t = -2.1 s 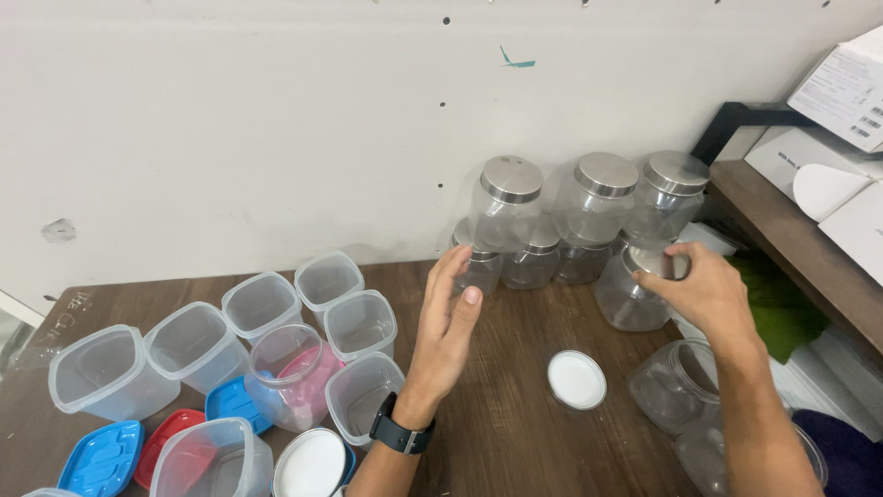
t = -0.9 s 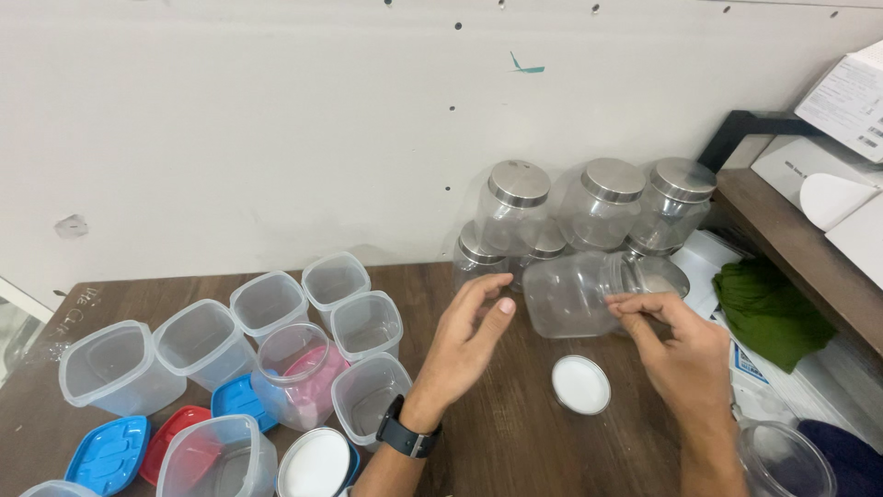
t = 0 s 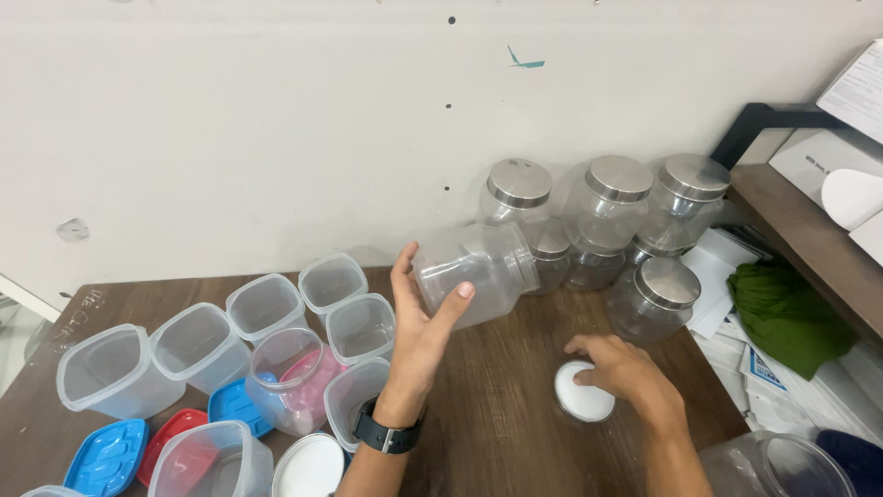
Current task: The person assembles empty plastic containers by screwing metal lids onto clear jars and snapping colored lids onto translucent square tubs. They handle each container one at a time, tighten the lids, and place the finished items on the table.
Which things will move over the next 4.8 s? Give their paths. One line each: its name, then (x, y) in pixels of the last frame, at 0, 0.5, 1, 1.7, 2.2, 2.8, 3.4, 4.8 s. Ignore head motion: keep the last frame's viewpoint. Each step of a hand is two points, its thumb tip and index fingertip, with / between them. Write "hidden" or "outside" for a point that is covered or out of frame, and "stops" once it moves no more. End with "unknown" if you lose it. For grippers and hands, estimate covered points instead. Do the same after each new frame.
clear plastic jar: (475, 275) (479, 279) (493, 290) (498, 300) (497, 307) (499, 308) (505, 310) (505, 314)
metal lid with white lining: (584, 391) (542, 334) (558, 284) (563, 301) (567, 311) (565, 313) (572, 320) (571, 328)
left hand: (466, 285)/(413, 243) (473, 291)/(420, 241) (494, 307)/(441, 244) (495, 309)/(448, 246) (485, 301)/(451, 252) (493, 305)/(458, 246) (500, 318)/(460, 248) (491, 309)/(465, 256)
right hand: (578, 379)/(572, 347) (565, 327)/(566, 306) (566, 316)/(578, 269) (571, 335)/(579, 285) (564, 364)/(577, 288) (559, 366)/(573, 292) (596, 334)/(581, 280) (554, 376)/(574, 298)

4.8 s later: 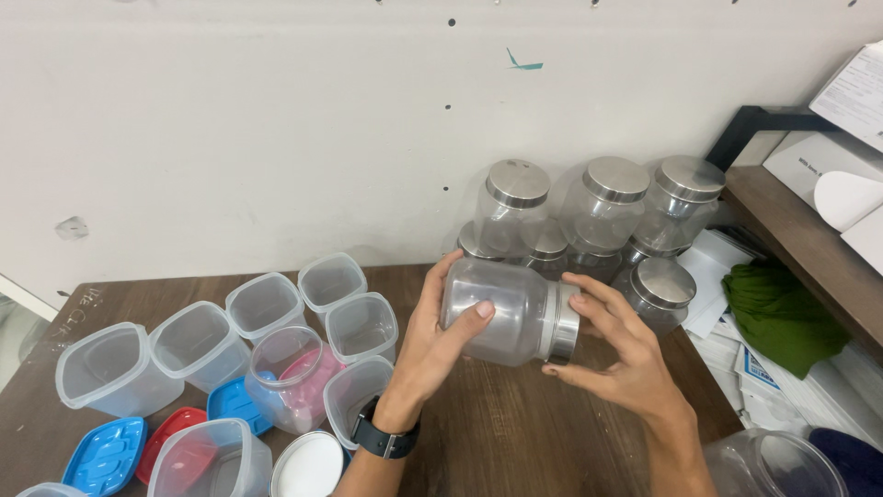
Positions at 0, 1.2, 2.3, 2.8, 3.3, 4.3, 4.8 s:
metal lid with white lining: (563, 324) (555, 319) (567, 328) (563, 318) (567, 322) (552, 308) (550, 316)
left hand: (484, 307)/(458, 255) (471, 293)/(454, 254) (496, 317)/(462, 250) (489, 309)/(459, 249) (499, 315)/(463, 253) (483, 306)/(449, 246) (480, 303)/(453, 247)
right hand: (547, 373)/(565, 295) (547, 365)/(559, 304) (570, 367)/(573, 285) (579, 370)/(588, 270) (613, 332)/(563, 277) (570, 334)/(602, 250) (537, 365)/(585, 267)

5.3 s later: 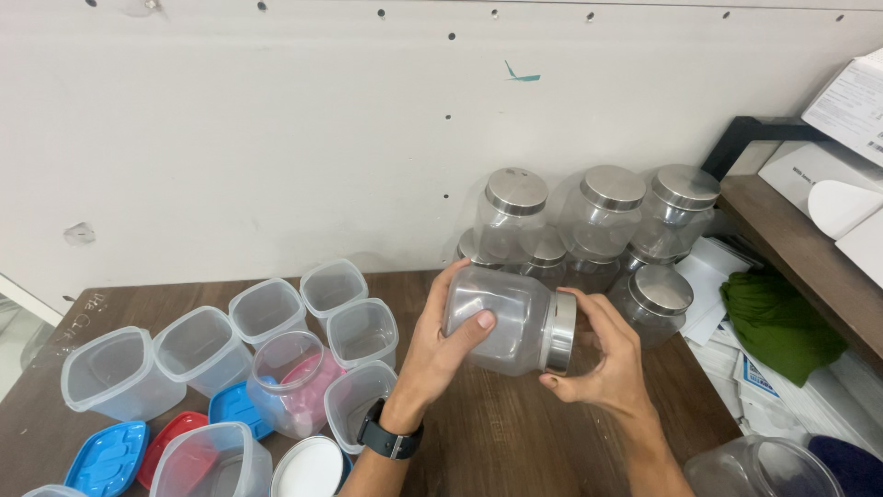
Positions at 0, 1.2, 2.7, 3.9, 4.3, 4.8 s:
clear plastic jar: (501, 322) (578, 310) stops
metal lid with white lining: (560, 333) (595, 286) stops
clear plastic jar: (762, 471) (762, 471) (538, 362) (453, 304) stops
metal lid with white lining: (308, 469) (308, 469) (308, 469) (308, 469) (298, 480) (333, 467)
translucent square tub: (357, 405) (357, 405) (357, 405) (357, 405) (357, 405) (396, 403)
left hand: (489, 316)/(467, 260) (473, 297)/(442, 259) (545, 415)/(524, 303) (488, 322)/(419, 251) stops
right hand: (540, 372)/(562, 286) (587, 313)/(611, 284) (564, 344)/(562, 330) (385, 491)/(401, 490) (373, 490)/(384, 486) (396, 481)/(406, 470)

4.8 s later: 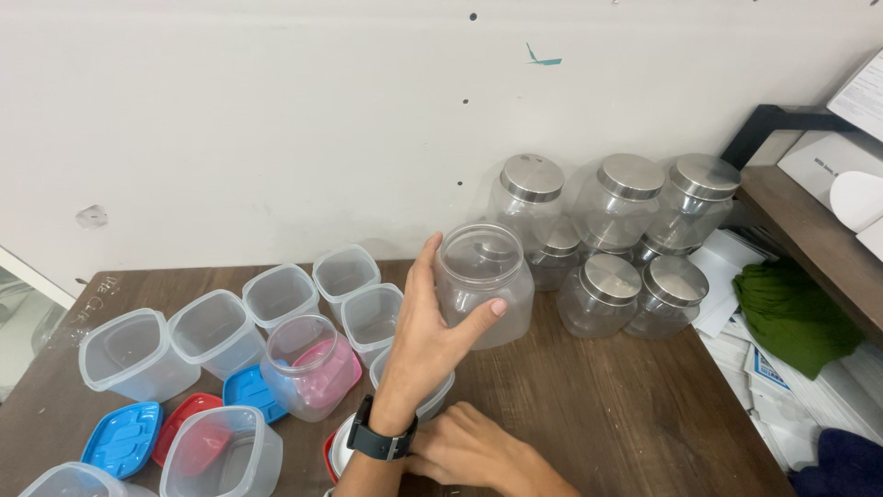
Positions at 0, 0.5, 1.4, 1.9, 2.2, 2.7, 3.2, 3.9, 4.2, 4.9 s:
clear plastic jar: (484, 286) (477, 282) (447, 262) (486, 287) (511, 292) (523, 298) (506, 297) stops
metal lid with white lining: (348, 447) (385, 430) (473, 391) (551, 310) (574, 280) (572, 275) (548, 286) (547, 292) (546, 298) (555, 299)
translucent square tub: (413, 385) (419, 356) stops
left hand: (504, 305)/(434, 234) (489, 301)/(420, 234) (453, 280)/(390, 228) (505, 308)/(438, 250) (540, 330)/(490, 252) (549, 356)/(483, 250) (527, 351)/(509, 252) (518, 354)/(512, 258) (518, 359)/(513, 263) (521, 358)/(522, 264)
right hand: (406, 462)/(416, 452) (395, 460)/(400, 439) (506, 387)/(510, 392) (569, 306)/(578, 279) (579, 306)/(597, 280) (577, 316)/(590, 281) (551, 331)/(558, 283) (587, 320)/(593, 271) (586, 310)/(584, 256) (569, 337)/(594, 256)

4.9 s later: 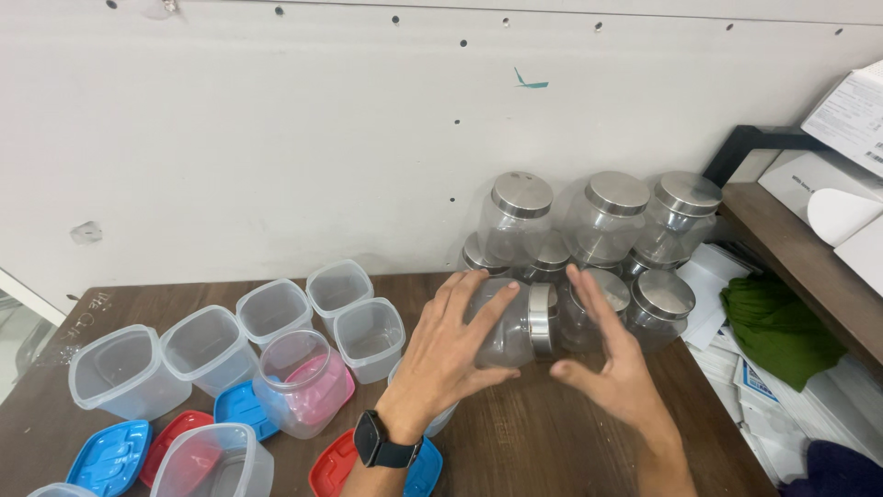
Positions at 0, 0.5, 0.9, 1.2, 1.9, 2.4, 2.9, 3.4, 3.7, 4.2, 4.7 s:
clear plastic jar: (501, 322) (508, 324) (508, 328) (508, 326) (515, 317) (544, 309) (725, 158) (696, 150) (697, 151) (689, 148) (689, 148)
metal lid with white lining: (542, 320) (550, 317) (545, 325) (547, 320) (554, 309) (567, 283) (752, 115) (713, 108) stops
left hand: (513, 377)/(513, 284) (518, 377)/(528, 289) (519, 381)/(524, 292) (516, 377)/(525, 293) (528, 366)/(515, 281) (529, 375)/(496, 272) (539, 361)/(484, 265) (537, 355)/(486, 265) (537, 355)/(485, 266) (505, 338)/(453, 253) (499, 338)/(453, 255)
right hand: (559, 356)/(582, 276) (542, 345)/(566, 289) (545, 357)/(563, 282) (538, 350)/(564, 286) (546, 344)/(577, 281) (517, 351)/(596, 288) (684, 184)/(800, 146) (661, 176)/(753, 139) (658, 180)/(760, 145) (647, 198)/(711, 161) (510, 252)/(498, 195)

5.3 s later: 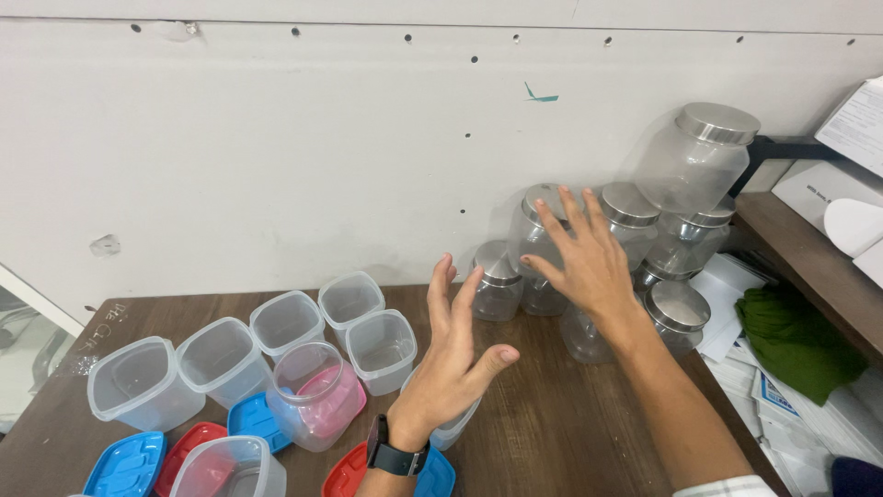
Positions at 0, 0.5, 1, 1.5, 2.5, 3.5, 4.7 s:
clear plastic jar: (586, 334) (586, 334) (581, 343) (635, 208) (605, 167) (592, 173) (592, 173)
metal lid with white lining: (627, 303) (627, 303) (595, 313) (703, 189) (617, 126) (606, 130) (606, 130)
translucent square tub: (447, 418) (447, 418) (447, 418) (447, 418) (447, 418) (447, 418) (411, 406)
left hand: (517, 350)/(474, 268) (510, 337)/(470, 267) (510, 337)/(472, 268) (517, 342)/(484, 273) (525, 352)/(498, 283) (458, 330)/(452, 297) (396, 345)/(368, 335)
right hand: (528, 259)/(539, 202) (587, 310)/(627, 278) (568, 347)/(597, 296) (643, 226)/(724, 177) (576, 179)/(665, 109) (458, 373)/(458, 348) (423, 426)/(420, 382)

